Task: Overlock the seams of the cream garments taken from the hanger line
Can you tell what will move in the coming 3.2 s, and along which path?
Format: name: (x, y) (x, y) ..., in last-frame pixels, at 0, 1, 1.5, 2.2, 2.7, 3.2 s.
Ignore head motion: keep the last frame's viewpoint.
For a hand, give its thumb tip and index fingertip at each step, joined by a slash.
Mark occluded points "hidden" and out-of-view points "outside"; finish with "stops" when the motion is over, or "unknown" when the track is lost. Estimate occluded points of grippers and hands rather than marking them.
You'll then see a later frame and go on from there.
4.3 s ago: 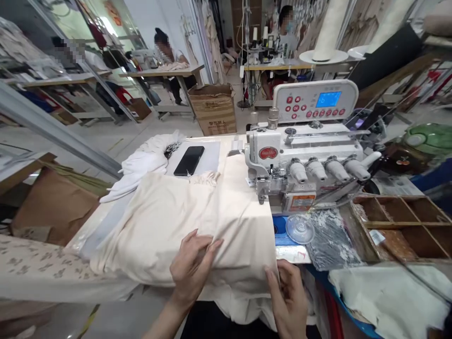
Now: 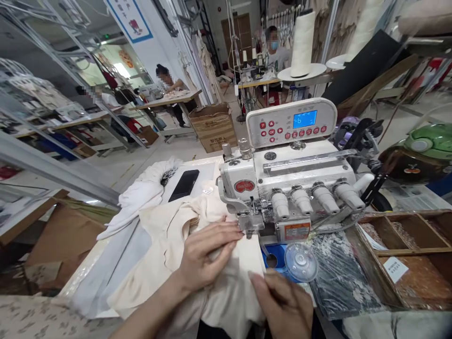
cream garment: (194, 259) (197, 259) (190, 244) (176, 240) (170, 231) (168, 238)
left hand: (233, 239)/(245, 240) (223, 198)/(218, 179) (204, 140)/(205, 139) (235, 266)/(247, 254) (235, 250)/(242, 246) (231, 183)/(232, 196)

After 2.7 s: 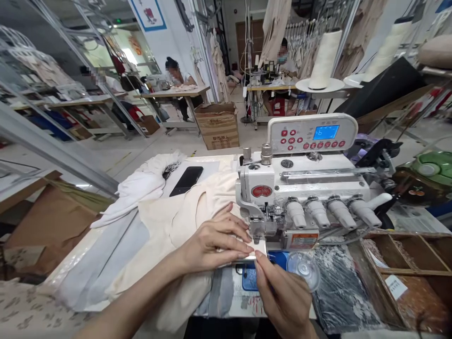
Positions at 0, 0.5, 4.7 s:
cream garment: (184, 231) (177, 236) outside
left hand: (246, 255)/(254, 252) (243, 187)/(242, 199) (52, 314)/(52, 320)
right hand: (262, 265)/(253, 246) (266, 268)/(265, 255) (212, 281)/(236, 297)

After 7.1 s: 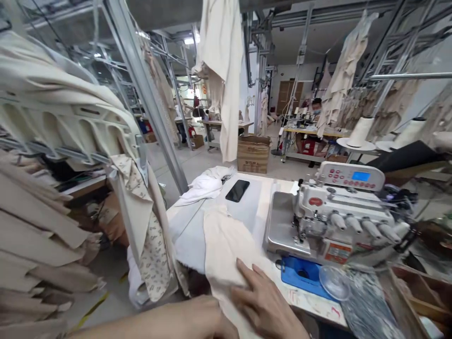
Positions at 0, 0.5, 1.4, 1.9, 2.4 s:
cream garment: (233, 264) (228, 258) (234, 258) (243, 273) (268, 277)
left hand: outside (233, 201)/(231, 201) (245, 209)/(229, 210) (249, 199)/(242, 208) (290, 230)/(281, 233)
right hand: (244, 294)/(232, 287) (246, 266)/(238, 264) (248, 217)/(246, 234) (245, 231)/(242, 249) (281, 265)/(280, 286)

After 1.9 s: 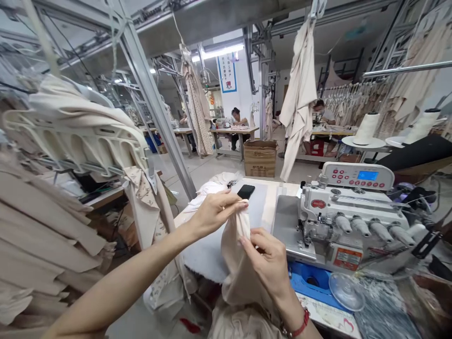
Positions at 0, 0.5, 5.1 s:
cream garment: (242, 278) (270, 284) (282, 255)
left hand: (246, 203)/(241, 212) (293, 234)/(283, 238) (292, 196)/(282, 200)
right hand: (243, 235)/(241, 253) (284, 272)/(284, 294) (307, 269)/(303, 284)

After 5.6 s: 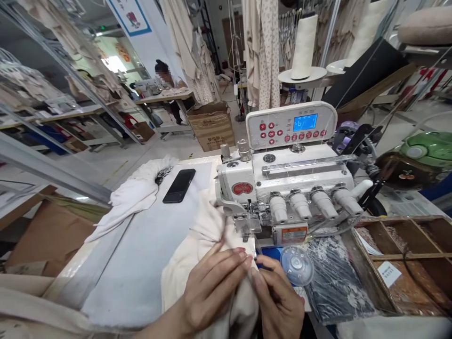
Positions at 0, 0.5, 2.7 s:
cream garment: (205, 264) (213, 274) outside
left hand: (227, 282)/(243, 265) (224, 250)/(249, 244) outside
right hand: (254, 274)/(246, 280) (253, 269)/(248, 273) outside

